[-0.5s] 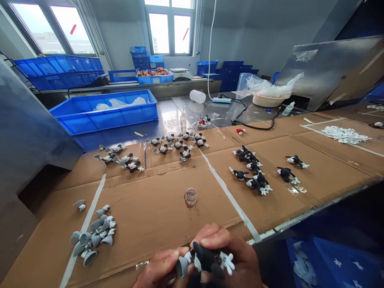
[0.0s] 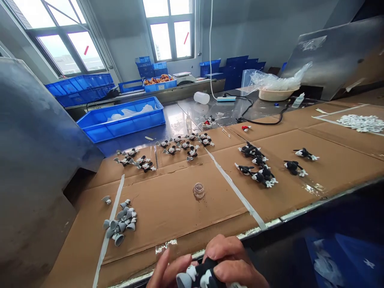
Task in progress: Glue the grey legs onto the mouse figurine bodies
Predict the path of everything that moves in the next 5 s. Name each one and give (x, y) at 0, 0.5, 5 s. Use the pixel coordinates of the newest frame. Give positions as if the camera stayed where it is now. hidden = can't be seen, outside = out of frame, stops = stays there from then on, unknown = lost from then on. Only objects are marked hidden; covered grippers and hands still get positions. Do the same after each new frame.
black and white mouse figurine body: (186, 284) outside hidden
black and white mouse figurine body: (305, 154) hidden (203, 189)
grey cone-shaped leg piece: (106, 200) (106, 200) (182, 230)

